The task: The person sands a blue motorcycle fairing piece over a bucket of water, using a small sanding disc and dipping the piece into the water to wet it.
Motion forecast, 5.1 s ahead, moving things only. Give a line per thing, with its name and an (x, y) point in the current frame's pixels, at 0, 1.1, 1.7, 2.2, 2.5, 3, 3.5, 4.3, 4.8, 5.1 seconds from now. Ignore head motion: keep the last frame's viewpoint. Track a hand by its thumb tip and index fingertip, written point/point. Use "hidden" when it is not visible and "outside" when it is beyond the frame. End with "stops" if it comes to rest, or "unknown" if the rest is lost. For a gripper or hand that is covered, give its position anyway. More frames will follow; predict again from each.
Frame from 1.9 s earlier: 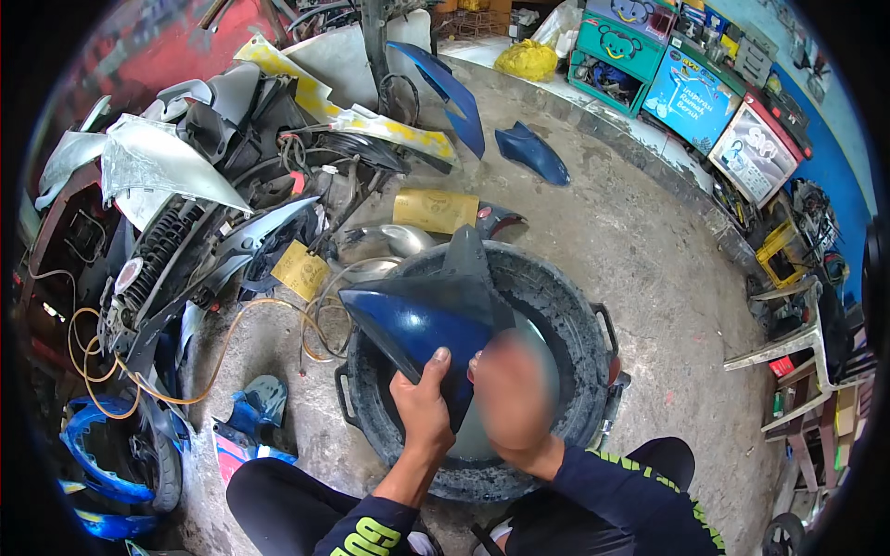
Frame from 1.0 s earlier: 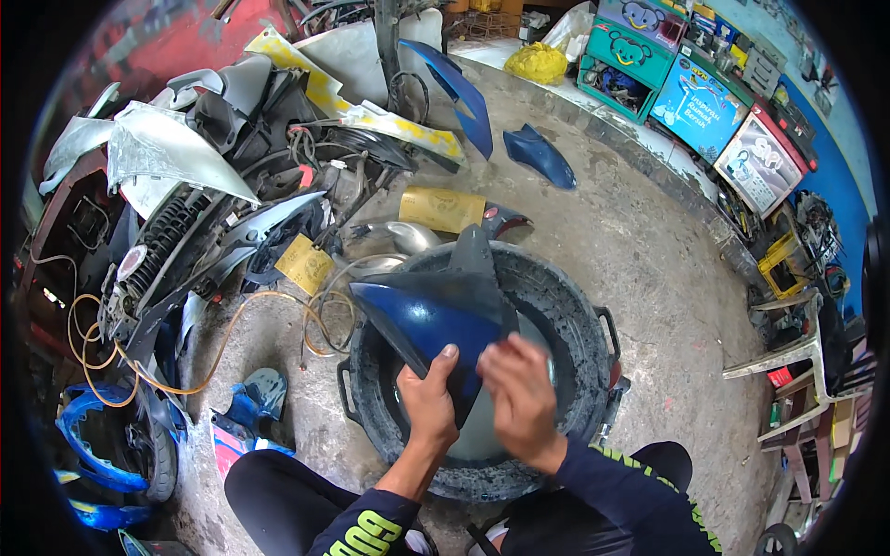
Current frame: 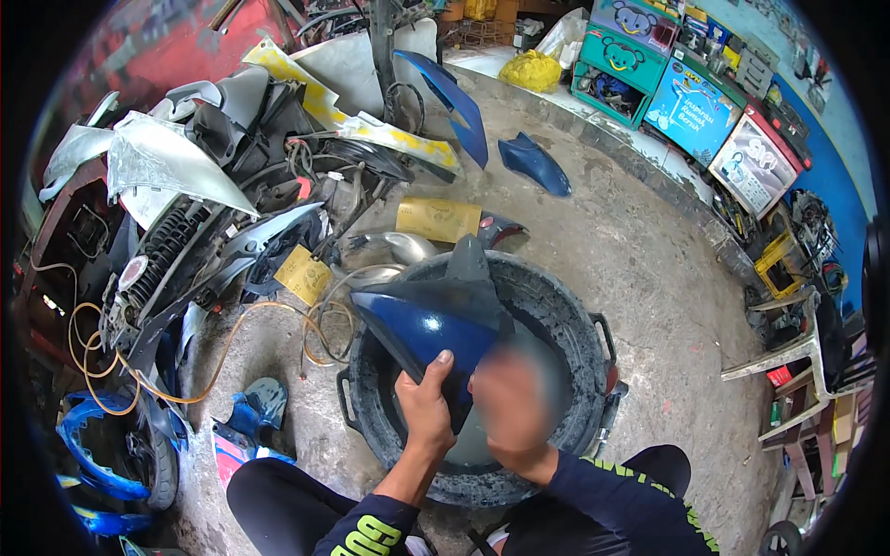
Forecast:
blue and black triangular fairing piece: (437, 327) (435, 343) (450, 352) (447, 354) (447, 356) (449, 353) (450, 356) (448, 348) (435, 340) (431, 335)
small red sanding disc: hidden (496, 371) (527, 333) (504, 353) (500, 365) (485, 378) (466, 436) (484, 395) (464, 406) (485, 379)
left hand: (445, 352)/(446, 346) (441, 351)/(445, 350) (444, 353)/(457, 352) (447, 358)/(458, 357) (452, 359)/(464, 363) (454, 361)/(465, 366) (455, 364)/(469, 369) (448, 356)/(457, 355) (443, 350)/(451, 353) (443, 349)/(448, 348)
right hand: (488, 385)/(481, 372) (483, 411)/(465, 400) (509, 364)/(493, 338) (492, 391)/(476, 365) (490, 397)/(476, 368) (481, 414)/(462, 395) (480, 432)/(455, 412) (477, 437)/(450, 418) (478, 416)/(456, 395) (477, 416)/(459, 392)

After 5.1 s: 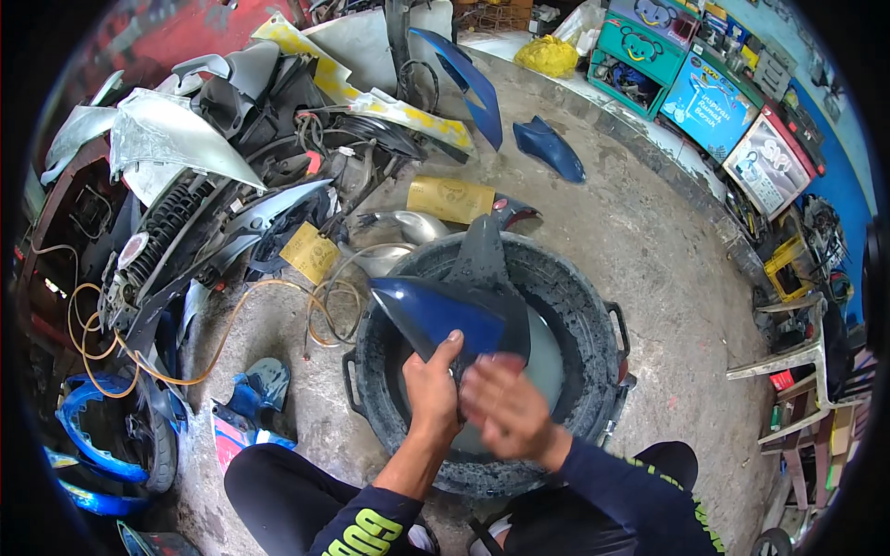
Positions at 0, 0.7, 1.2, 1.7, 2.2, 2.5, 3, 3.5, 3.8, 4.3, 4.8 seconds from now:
blue and black triangular fairing piece: (445, 318) (435, 324) (426, 346) (440, 340) (458, 328) (468, 332) (483, 327) (491, 322) (499, 321) (496, 321) (469, 323)
small red sanding disc: (501, 366) (499, 387) (484, 354) (499, 354) (518, 354) (533, 351) (542, 342) (547, 343) (559, 339) (558, 335) (513, 358)
left hand: (457, 333)/(462, 332) (448, 355)/(443, 345) (451, 374)/(447, 373) (464, 383)/(446, 365) (483, 359)/(457, 339) (486, 353)/(462, 335) (500, 362)/(474, 330) (509, 354)/(478, 328) (514, 365)/(482, 318) (506, 351)/(493, 317) (461, 328)/(477, 321)
right hand: (490, 404)/(473, 378) (502, 371)/(498, 373) (486, 352)/(478, 348) (509, 383)/(511, 380) (519, 360)/(517, 353) (529, 354)/(532, 347) (511, 342)/(506, 335) (513, 343)/(511, 330) (528, 334)/(519, 326) (532, 328)/(523, 319) (509, 358)/(507, 342)

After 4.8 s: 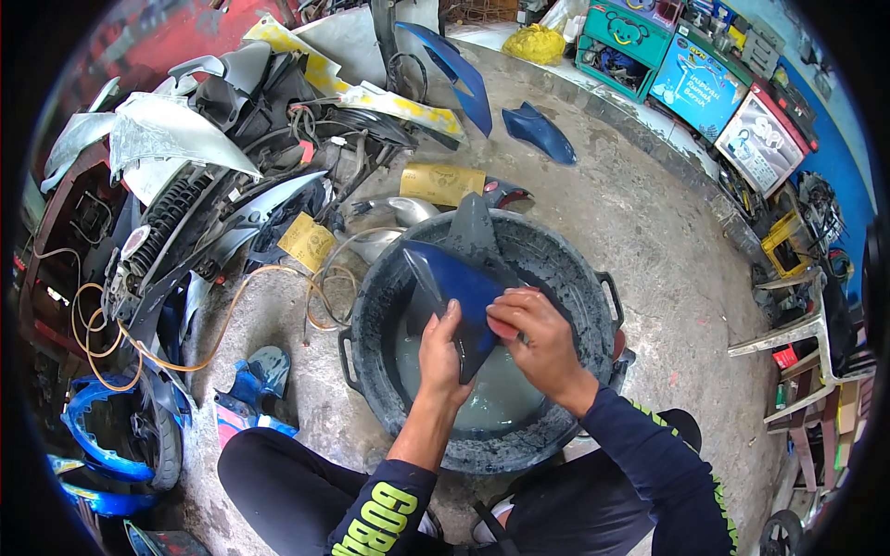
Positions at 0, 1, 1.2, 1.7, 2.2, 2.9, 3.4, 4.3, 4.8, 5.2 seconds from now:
blue and black triangular fairing piece: (459, 293) (462, 289) (459, 289) (455, 285) (455, 284) (464, 286) (447, 291) (445, 297) (451, 293) (440, 294)
small red sanding disc: (503, 325) (508, 307) (506, 322) (509, 320) (508, 311) (505, 328) (496, 331) (498, 343) (498, 343) (510, 310)
left hand: (451, 298)/(467, 292) (462, 303)/(475, 296) (457, 302)/(468, 295) (450, 302)/(464, 290) (447, 299)/(460, 291) (452, 302)/(468, 293) (441, 296)/(462, 286) (450, 308)/(447, 286) (456, 311)/(456, 287) (452, 310)/(449, 287)
right hand: (500, 326)/(496, 309) (496, 345)/(490, 332) (485, 363)/(480, 346) (489, 363)/(483, 350) (492, 345)/(485, 331) (486, 378)/(474, 357) (478, 384)/(468, 365) (475, 396)/(467, 378) (479, 396)/(467, 375) (491, 357)/(482, 334)

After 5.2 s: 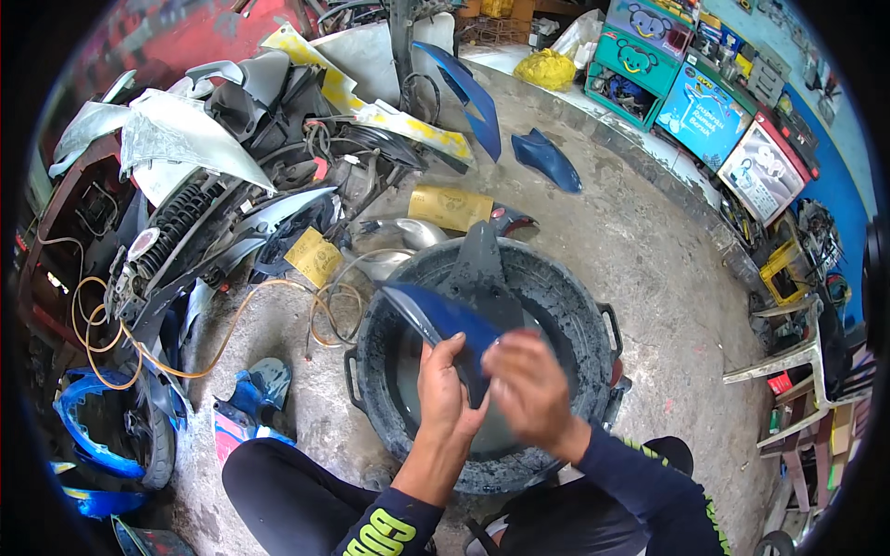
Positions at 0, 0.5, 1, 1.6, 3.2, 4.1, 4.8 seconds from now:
blue and black triangular fairing piece: (449, 321) (446, 324) (457, 322) (453, 314) (452, 312) (454, 320) (469, 308)
small red sanding disc: (517, 341) (509, 350) (502, 366) (503, 352) hidden (523, 360) (526, 373)
left hand: (460, 337)/(458, 315) (454, 339)/(453, 315) (463, 339)/(464, 319) (458, 334)/(462, 314) (446, 326)/(451, 309) (452, 331)/(453, 313) (463, 335)/(466, 308)
right hand: (497, 384)/(489, 362) (494, 385)/(484, 366) (486, 414)/(477, 395) (490, 393)/(485, 370) (519, 355)/(520, 330) (520, 339)/(510, 331) (513, 344)/(516, 366)

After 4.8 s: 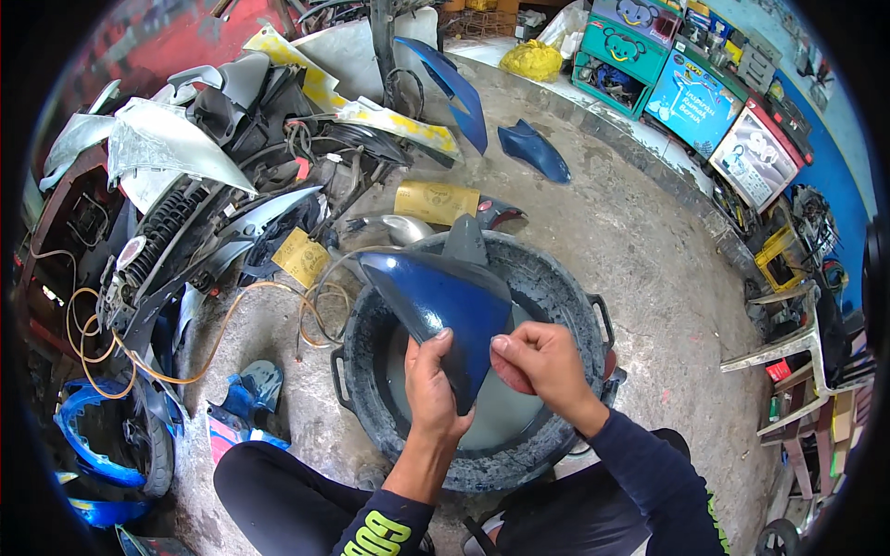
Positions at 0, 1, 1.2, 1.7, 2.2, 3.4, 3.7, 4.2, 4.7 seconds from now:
blue and black triangular fairing piece: (449, 304) (453, 307) (453, 307) (457, 321) (467, 316) (440, 316) (433, 306) (449, 308) (446, 315)
small red sanding disc: (510, 370) (501, 397) (502, 391) (493, 390) (510, 375) (480, 418) (487, 402) (501, 383) (488, 401)
left hand: (444, 332)/(446, 305) (445, 336)/(449, 312) (447, 336)/(451, 313) (436, 333)/(452, 325) (447, 334)/(457, 326) (442, 331)/(443, 312) (441, 330)/(444, 309) (462, 338)/(467, 317) (458, 338)/(462, 319)
right hand: (496, 340)/(500, 362) (483, 366)/(489, 386) (487, 362)/(493, 379) (481, 356)/(489, 375) (507, 334)/(511, 358) (464, 393)/(480, 398) (468, 379)/(483, 393) (475, 372)/(498, 384) (467, 385)/(492, 391)

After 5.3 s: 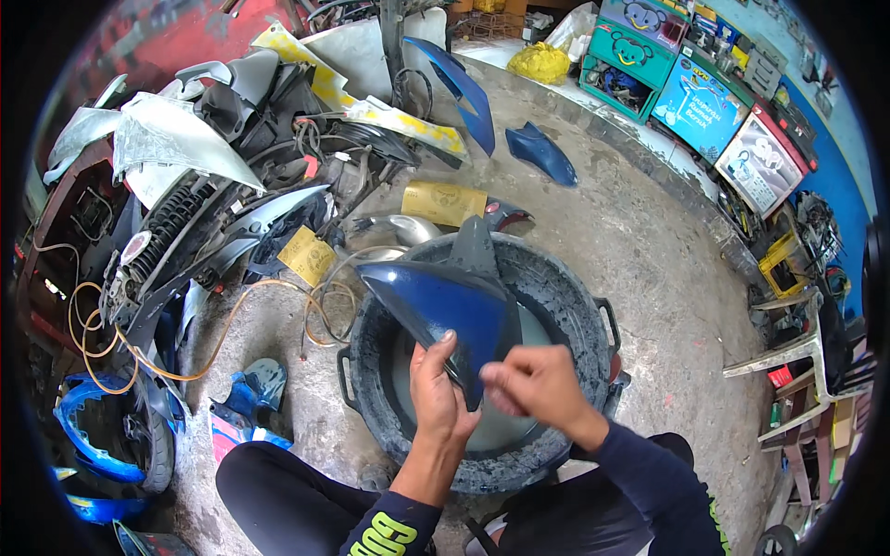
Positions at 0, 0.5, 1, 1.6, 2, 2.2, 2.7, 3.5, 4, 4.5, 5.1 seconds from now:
blue and black triangular fairing piece: (449, 309) (450, 309) (455, 310) (469, 305) (448, 326) (456, 322) (469, 324) (453, 341) (463, 342) (447, 326) (432, 332)
small red sanding disc: (503, 399) (504, 396) (495, 421) (500, 398) (507, 371) (516, 350) (523, 334) (510, 345) (500, 352) (509, 316) hidden
left hand: (450, 335)/(451, 314) (455, 336)/(454, 314) (460, 337)/(458, 320) (470, 333)/(481, 319) (465, 344)/(456, 328) (431, 336)/(466, 327) (445, 374)/(475, 349) (456, 360)/(466, 351) (474, 366)/(484, 350) (467, 372)/(486, 346) (463, 376)/(478, 364)
right hand: (485, 374)/(499, 393) (483, 378)/(498, 395) (480, 388)/(495, 399) (482, 376)/(506, 387) (499, 337)/(507, 364) (504, 323)/(514, 340) (508, 316)/(519, 331) (500, 391)/(501, 386) (504, 361)/(494, 340) (517, 344)/(507, 312) (500, 342)/(499, 313)

